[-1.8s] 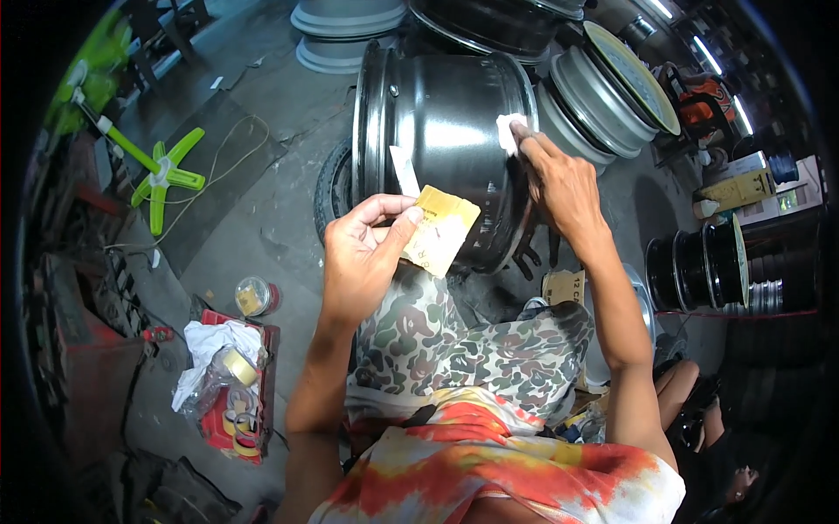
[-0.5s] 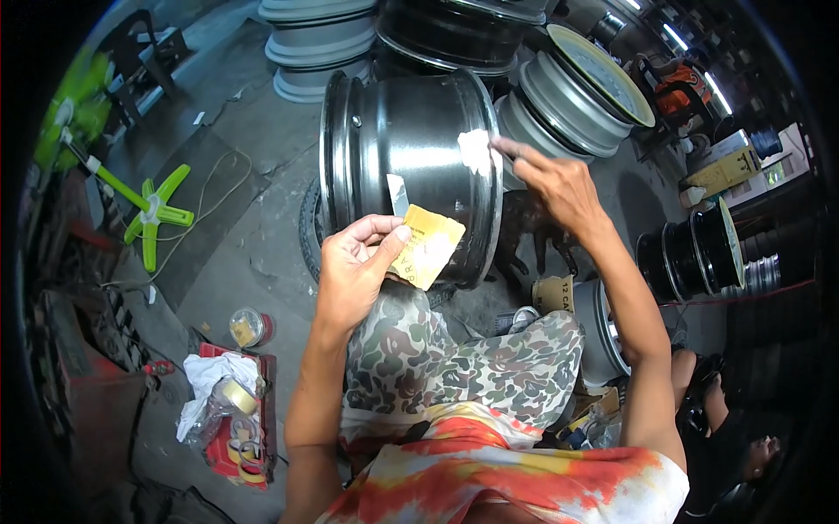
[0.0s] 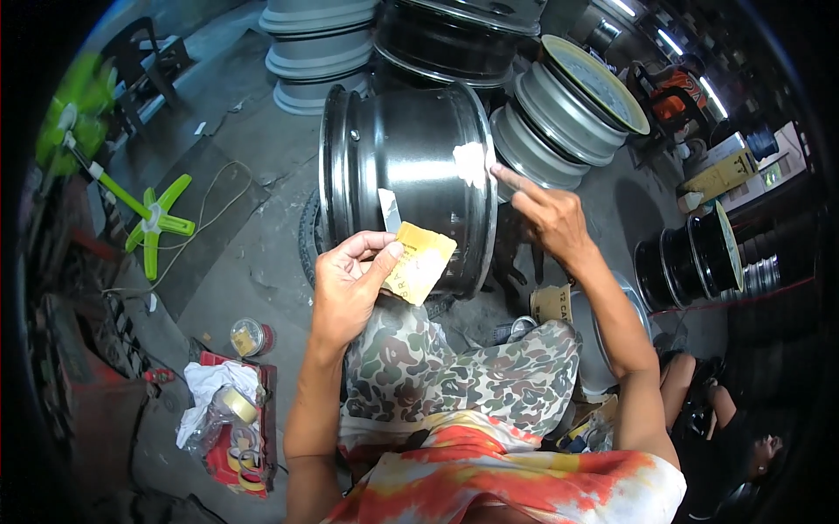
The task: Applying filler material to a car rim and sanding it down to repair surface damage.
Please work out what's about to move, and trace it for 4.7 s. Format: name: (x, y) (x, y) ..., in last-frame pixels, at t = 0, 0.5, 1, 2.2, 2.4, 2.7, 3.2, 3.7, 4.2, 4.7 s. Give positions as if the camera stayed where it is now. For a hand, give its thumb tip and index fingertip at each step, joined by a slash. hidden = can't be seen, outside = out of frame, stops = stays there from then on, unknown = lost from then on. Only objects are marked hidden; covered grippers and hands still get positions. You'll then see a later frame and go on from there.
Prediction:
yellow cardboard piece with filler: (419, 262) (418, 268) (411, 275) (411, 276) (411, 277) (410, 271) (436, 254) (439, 247) (441, 256) (423, 262)
thin metal blade: (389, 210) (387, 215) (380, 222) (380, 226) (379, 225) (377, 220) (410, 200) (415, 191) (418, 199) (397, 205)
left hand: (398, 249)/(402, 241) (395, 255)/(401, 248) (389, 262)/(396, 254) (389, 265)/(396, 257) (388, 266)/(396, 257) (388, 259)/(395, 252) (417, 240)/(422, 233) (420, 230)/(420, 222) (423, 238)/(422, 231) (405, 246)/(406, 237)
right hand: (531, 205)/(535, 205) (520, 169)/(508, 165) (514, 158)/(503, 155) (507, 173)/(499, 165) (500, 155)/(493, 148) (504, 183)/(499, 178) (502, 297)/(502, 289) (530, 197)/(530, 198) (520, 213)/(530, 219) (520, 195)/(520, 201)

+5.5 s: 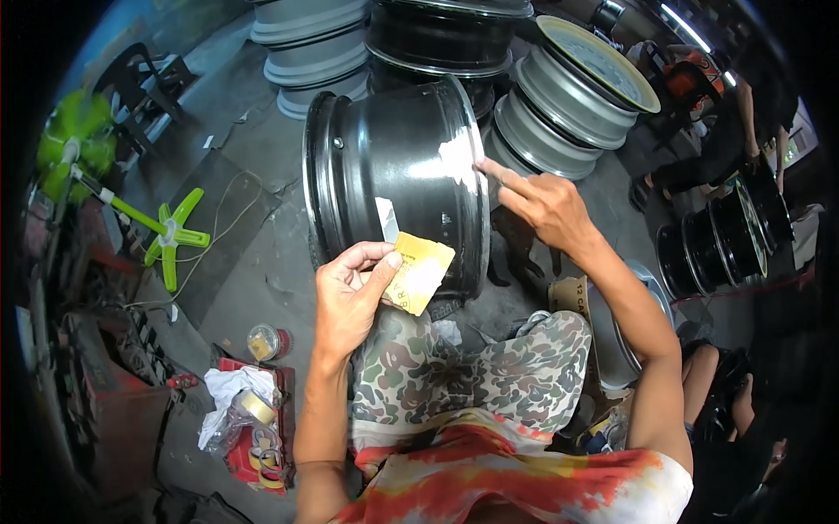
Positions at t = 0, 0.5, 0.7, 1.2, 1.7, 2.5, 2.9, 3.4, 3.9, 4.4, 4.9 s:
black alloy car rim: (397, 183) (397, 183) (397, 183) (397, 183) (397, 183) (397, 183) (397, 183) (396, 208) (407, 195) (375, 189) (332, 202)
yellow cardboard piece with filler: (418, 272) (412, 276) (408, 278) (406, 283) (410, 283) (398, 286) (336, 240) (417, 82) (400, 47) (362, 56) (280, 73)
thin metal blade: (387, 219) (379, 225) (374, 226) (374, 233) (377, 233) (363, 236) (287, 186) (399, 51) (386, 27) hidden hidden
left hand: (393, 259)/(397, 250) (389, 263)/(395, 255) (386, 265)/(393, 257) (386, 271)/(393, 263) (387, 272)/(393, 264) (377, 275)/(383, 267) (308, 230)/(311, 217) (406, 73)/(406, 71) (382, 39)/(383, 40) (351, 50)/(354, 52) (269, 67)/(279, 72)
right hand: (517, 200)/(525, 205) (518, 169)/(519, 167) (516, 166)/(512, 163) (508, 158)/(501, 154) (517, 195)/(506, 185) (495, 167)/(493, 161) (547, 228)/(540, 225) (437, 252)/(453, 238) (431, 251)/(444, 235) (360, 274)/(382, 230) (458, 215)/(443, 229)

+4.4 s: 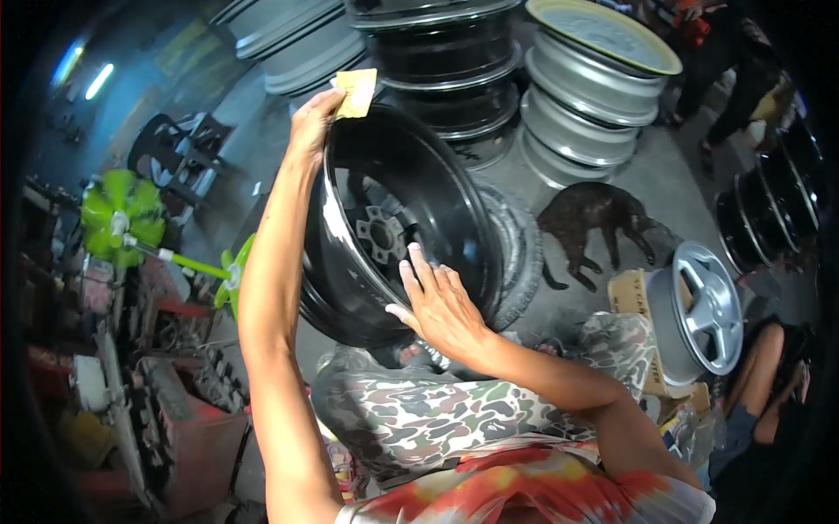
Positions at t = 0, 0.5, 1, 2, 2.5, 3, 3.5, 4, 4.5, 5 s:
black alloy car rim: (396, 225) (369, 238) (386, 233) (440, 244) stops
yellow cardboard piece with filler: (354, 93) (285, 130) (228, 176) (323, 214) (338, 254) (267, 252) (270, 256) (273, 259) (276, 261) (285, 263)
thin metal blade: hidden hidden hidden (297, 194) (314, 214) (243, 250) (245, 252) (246, 253) (248, 254) (254, 252)
left hand: (340, 92)/(347, 91) (273, 128)/(284, 128) (227, 186)/(236, 177) (305, 213)/(310, 209) (324, 244)/(332, 240) (254, 260)/(261, 255) (254, 263)/(262, 258) (258, 264)/(265, 259) (261, 264)/(268, 260) (268, 263)/(275, 260)
right hand: (395, 310)/(410, 265) (504, 224)/(493, 239) (576, 194)/(539, 171) (528, 171)/(526, 151) (389, 280)/(352, 271) (374, 284)/(364, 284) (402, 314)/(386, 313) (384, 306)/(364, 306) (397, 306)/(386, 308) (390, 311)/(383, 312)

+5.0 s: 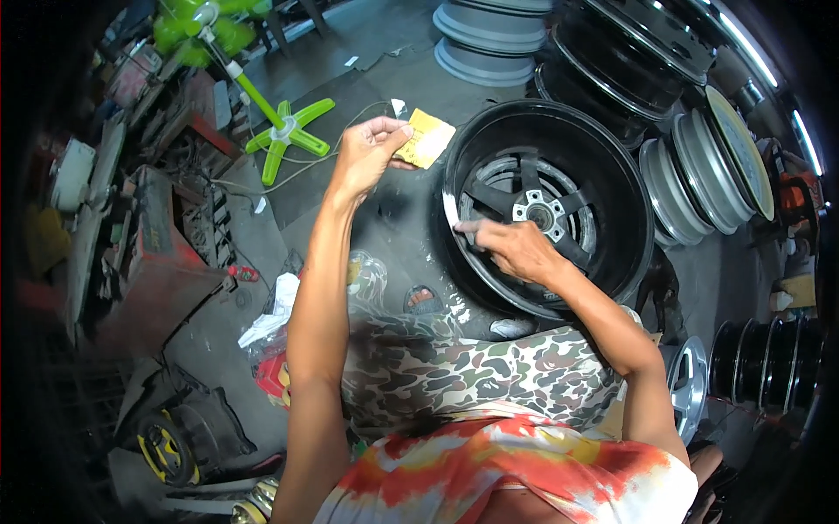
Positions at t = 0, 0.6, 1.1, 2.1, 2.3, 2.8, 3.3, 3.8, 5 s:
yellow cardboard piece with filler: (426, 139) (446, 161) (393, 154) (414, 166) (437, 182) (411, 169) (391, 167) (399, 170) (406, 172)
thin metal blade: (399, 107) (435, 125) (389, 125) (407, 128) (435, 137) (407, 136) (397, 136) (405, 137) (407, 138)
left hand: (411, 128)/(413, 130) (432, 153)/(435, 151) (386, 145)/(386, 144) (406, 153)/(405, 151) (434, 165)/(431, 165) (403, 158)/(402, 157) (387, 154)/(387, 157) (393, 154)/(393, 157) (400, 157)/(399, 158)
right hand: (493, 247)/(489, 244) (493, 193)/(487, 188) (478, 223)/(470, 219) (486, 245)/(476, 235) (494, 215)/(484, 204) (501, 220)/(494, 220) (468, 225)/(458, 227) (467, 232)/(458, 229) (478, 238)/(461, 220)

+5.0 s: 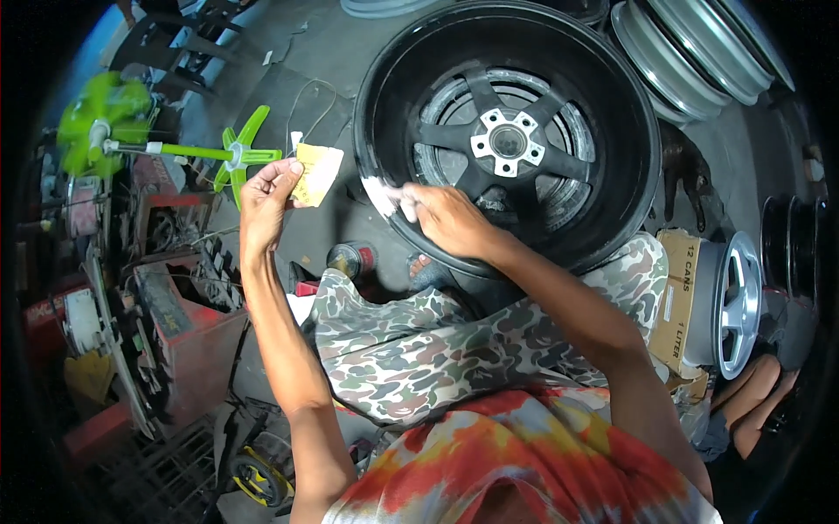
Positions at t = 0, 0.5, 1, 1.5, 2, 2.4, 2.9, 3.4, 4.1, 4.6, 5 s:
yellow cardboard piece with filler: (315, 174) (338, 169) (344, 161) (339, 162) (337, 162) (334, 162) (331, 165) (410, 191) (415, 158) (434, 156) (372, 140)
thin metal blade: (296, 140) (305, 137) (310, 142) (298, 145) (297, 145) (292, 145) (291, 148) (371, 128) (456, 170) (456, 164) (425, 196)
left hand: (298, 166)/(302, 163) (314, 163)/(320, 159) (318, 163)/(328, 160) (310, 164)/(318, 161) (309, 165)/(317, 161) (306, 165)/(314, 162) (304, 166)/(312, 164) (374, 182)/(381, 171) (375, 159)/(384, 152) (389, 157)/(397, 152) (329, 150)/(338, 145)
right hand: (425, 204)/(398, 193) (441, 209)/(404, 199) (415, 192)/(385, 194) (453, 214)/(439, 215) (456, 215)/(448, 215) (431, 191)/(418, 191) (426, 196)/(411, 195) (429, 142)/(411, 133) (494, 196)/(496, 182) (503, 193)/(502, 182) (462, 207)/(457, 195)

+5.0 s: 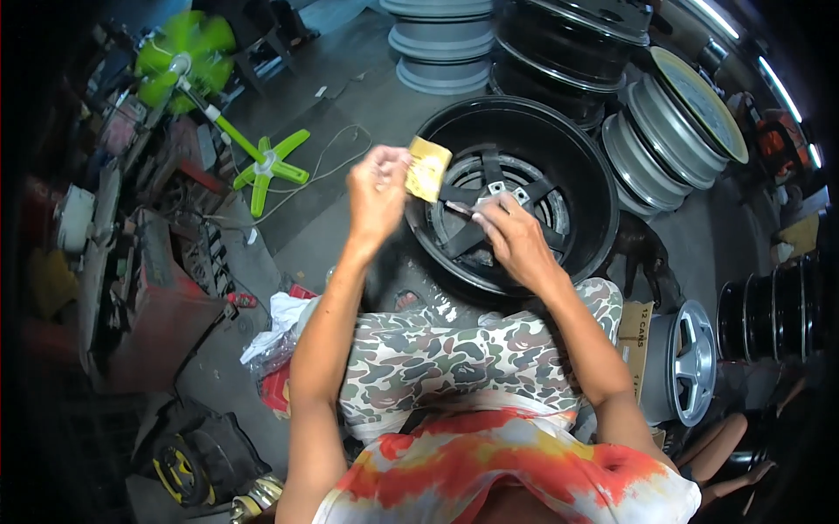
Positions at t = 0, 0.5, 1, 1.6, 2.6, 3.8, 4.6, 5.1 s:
yellow cardboard piece with filler: (426, 169) (363, 176) (359, 177) (348, 182) (347, 182) (419, 287) stops
thin metal blade: (459, 208) (409, 207) (415, 221) (423, 239) (400, 215) (656, 285) (676, 399) (675, 466)
small grey-white rag: (499, 319) (499, 319) (499, 319) (499, 319) (499, 319) (499, 319) (517, 320) (667, 380)
left hand: (408, 158)/(411, 159) (339, 165)/(342, 165) (335, 166)/(337, 167) (322, 172)/(325, 173) (318, 174)/(321, 176) (395, 319)/(388, 306) (498, 309)/(493, 313) (630, 327)/(627, 337)
right hand: (482, 221)/(480, 213) (433, 215)/(419, 197) (465, 219)/(447, 203) (444, 234)/(441, 231) (422, 210)/(419, 205) (651, 297)/(638, 294) (667, 461)/(673, 442) (664, 472)/(664, 452)

